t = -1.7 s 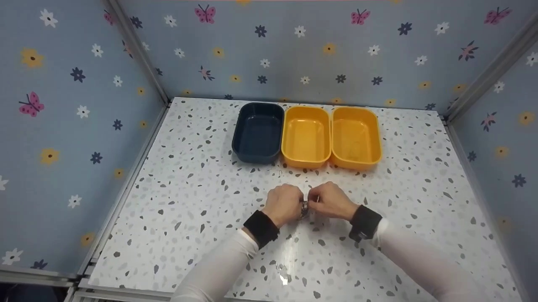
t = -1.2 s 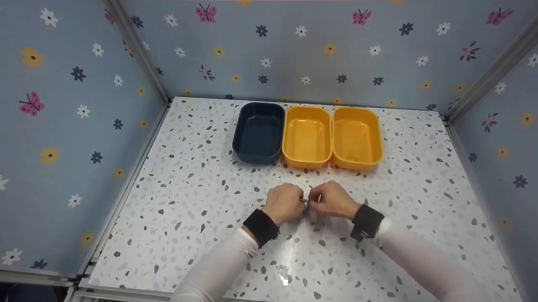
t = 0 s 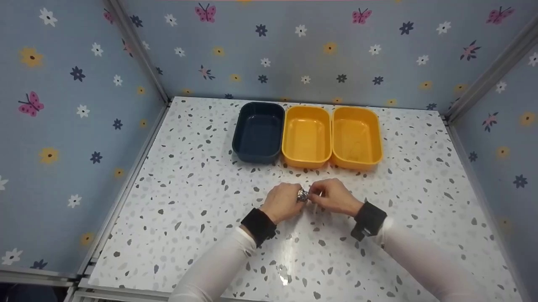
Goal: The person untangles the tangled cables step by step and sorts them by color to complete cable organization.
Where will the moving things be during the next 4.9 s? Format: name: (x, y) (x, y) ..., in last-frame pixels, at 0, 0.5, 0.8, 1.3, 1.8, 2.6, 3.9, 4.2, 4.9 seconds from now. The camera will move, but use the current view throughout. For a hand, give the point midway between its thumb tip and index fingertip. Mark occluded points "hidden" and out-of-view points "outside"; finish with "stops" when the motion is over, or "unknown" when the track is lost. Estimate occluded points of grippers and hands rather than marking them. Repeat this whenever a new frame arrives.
tangled bundle of thin cables: (303, 195) (304, 201) (303, 202) (301, 204) (302, 200) (304, 201) stops
thin purple-blue cable: hidden hidden (310, 198) (308, 198) (306, 197) (308, 200) (315, 188) (314, 188) (306, 198)
left hand: (295, 197) (292, 203) (290, 204) (287, 205) (291, 203) (296, 202) stops
right hand: (303, 195) (306, 198) (310, 195) (307, 192) (298, 197) (304, 197) (312, 180) (310, 182) (298, 204)

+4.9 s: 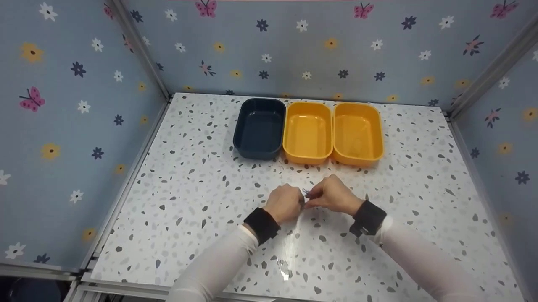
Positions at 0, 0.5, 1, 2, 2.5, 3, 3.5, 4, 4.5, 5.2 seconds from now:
thin purple-blue cable: (307, 194) (305, 192) (318, 171) (317, 145) (317, 146) (318, 152) stops
right hand: (299, 200) (299, 196) (311, 169) (312, 145) (310, 147) (313, 148) (312, 151) (306, 170) (302, 181) (297, 200)

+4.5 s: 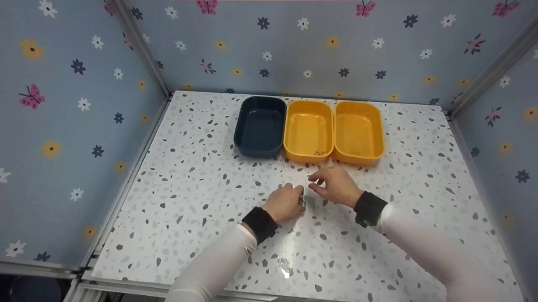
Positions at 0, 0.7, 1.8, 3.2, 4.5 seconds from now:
right hand: (303, 179) (298, 198) (309, 195) (298, 195) (298, 194)

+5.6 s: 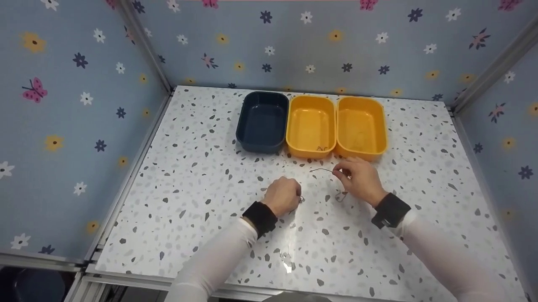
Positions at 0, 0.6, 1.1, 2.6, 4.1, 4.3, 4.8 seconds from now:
thin black cable: (336, 174) (325, 159) (323, 150) (290, 124) (276, 133) (277, 133) (281, 134)
right hand: (328, 168) (321, 155) (315, 150) (284, 117) (270, 127) (271, 126) (276, 126)

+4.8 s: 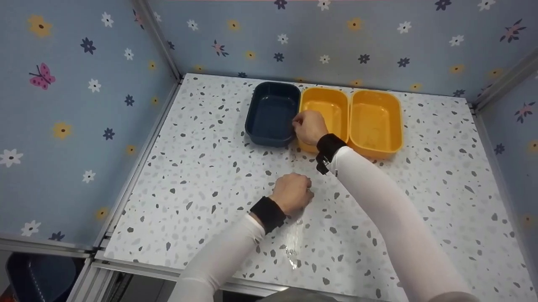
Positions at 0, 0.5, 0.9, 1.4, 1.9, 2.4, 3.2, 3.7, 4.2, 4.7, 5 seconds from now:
right hand: (287, 119) (288, 126) (289, 134) (291, 148) (296, 158) (304, 168) (308, 177) (309, 186) (308, 190) (318, 186) (320, 183)

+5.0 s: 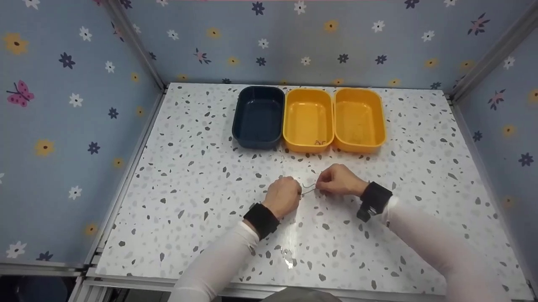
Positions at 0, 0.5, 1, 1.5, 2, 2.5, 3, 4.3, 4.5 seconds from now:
thin dark green cable: (312, 187) (307, 189) (304, 195) (315, 186) (312, 183) (303, 184) (308, 181) stops
right hand: (310, 182) (298, 188) (300, 193) (313, 180) (308, 178) (296, 184) (305, 181) (303, 182) (301, 184)

